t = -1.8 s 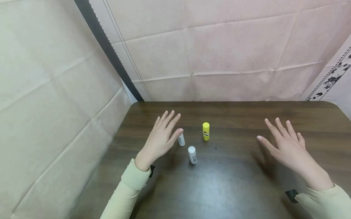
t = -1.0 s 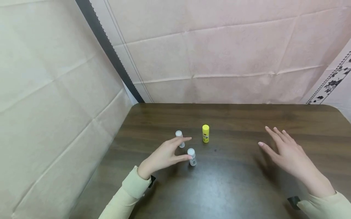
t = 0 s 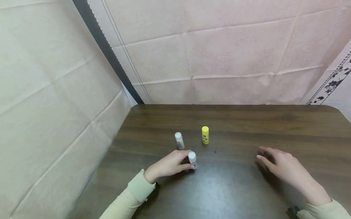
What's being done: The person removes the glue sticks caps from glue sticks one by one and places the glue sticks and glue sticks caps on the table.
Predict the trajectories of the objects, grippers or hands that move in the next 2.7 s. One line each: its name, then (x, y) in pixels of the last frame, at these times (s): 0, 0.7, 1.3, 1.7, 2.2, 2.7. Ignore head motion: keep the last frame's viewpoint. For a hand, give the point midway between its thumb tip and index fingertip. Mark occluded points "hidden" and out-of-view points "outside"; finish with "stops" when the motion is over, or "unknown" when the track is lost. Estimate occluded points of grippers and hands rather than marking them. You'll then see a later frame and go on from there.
white glue stick: (193, 162) (192, 145) (187, 131) (198, 136) (203, 141) (205, 141)
clear glue stick cap: (192, 156) (192, 138) (190, 123) (207, 130) (213, 136) (215, 137)
left hand: (193, 166) (192, 148) (189, 135) (198, 141) (202, 146) (204, 147)
right hand: (257, 152) (260, 147) (261, 145) (261, 143) (266, 129) (243, 110)

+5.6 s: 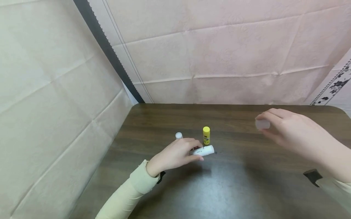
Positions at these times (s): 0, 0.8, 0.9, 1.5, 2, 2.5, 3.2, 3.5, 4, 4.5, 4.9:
white glue stick: (202, 151) (203, 153) (203, 153) (204, 153) (203, 153) (203, 154) (201, 153) (201, 153) (200, 153) (199, 153) (194, 153)
clear glue stick cap: (263, 124) (303, 122) (304, 122) (306, 128) (305, 143) (297, 152) (293, 158) (293, 159) (295, 161) stops
left hand: (201, 156) (199, 156) (200, 156) (199, 157) (198, 157) (197, 157) (196, 157) (196, 157) (196, 157) (195, 157) (192, 157)
right hand: (259, 126) (300, 121) (301, 121) (304, 128) (300, 143) (293, 153) (289, 159) stops

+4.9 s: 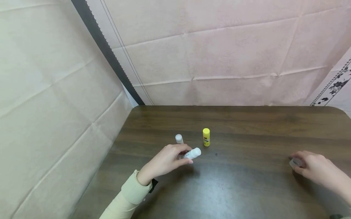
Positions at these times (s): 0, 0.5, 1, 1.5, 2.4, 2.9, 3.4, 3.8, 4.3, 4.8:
white glue stick: (192, 155) (178, 151) (165, 151) stops
white glue stick: (179, 141) (179, 141) (179, 141) (179, 141) (179, 141) (179, 141) (185, 144) (189, 146) (194, 148) (194, 149)
clear glue stick cap: (179, 137) (179, 137) (179, 137) (179, 137) (179, 137) (179, 137) (179, 138) (184, 141) (189, 143) (189, 143)
left hand: (191, 159) (179, 155) (165, 155) (161, 155) (166, 146) (175, 140) (182, 141) (187, 145) (191, 149) (191, 151)
right hand: (292, 162) (289, 161) (289, 161) (290, 162) (291, 159) (291, 158) (289, 158) (289, 158) (287, 157) (285, 157)

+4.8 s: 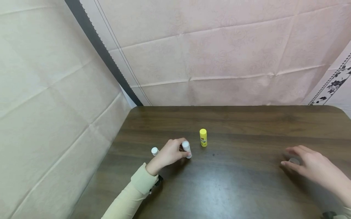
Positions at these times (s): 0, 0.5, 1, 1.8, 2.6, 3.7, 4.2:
white glue stick: (187, 150) (187, 151) (188, 146) (180, 136) (196, 142) (207, 147) (206, 147)
clear glue stick cap: (185, 144) (186, 146) (188, 139) (184, 129) (205, 136) (217, 142) (216, 143)
left hand: (188, 152) (188, 155) (189, 149) (182, 140) (196, 147) (206, 153) (208, 152)
right hand: (282, 157) (282, 159) (280, 159) (284, 152) (269, 137) (225, 134) (216, 146)

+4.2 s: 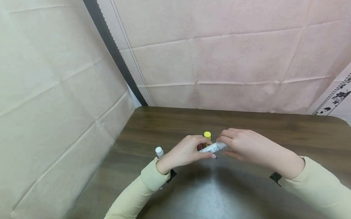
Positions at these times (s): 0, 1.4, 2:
clear glue stick cap: (222, 145) (220, 152) hidden

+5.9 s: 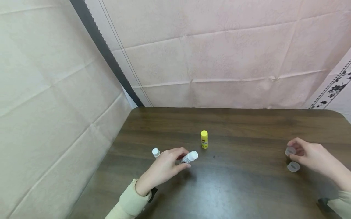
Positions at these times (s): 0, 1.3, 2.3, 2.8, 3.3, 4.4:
white glue stick: (189, 158) (183, 146) (166, 127) (164, 130) (162, 135) (163, 141)
left hand: (189, 162) (184, 151) (168, 132) (166, 134) (164, 138) (165, 144)

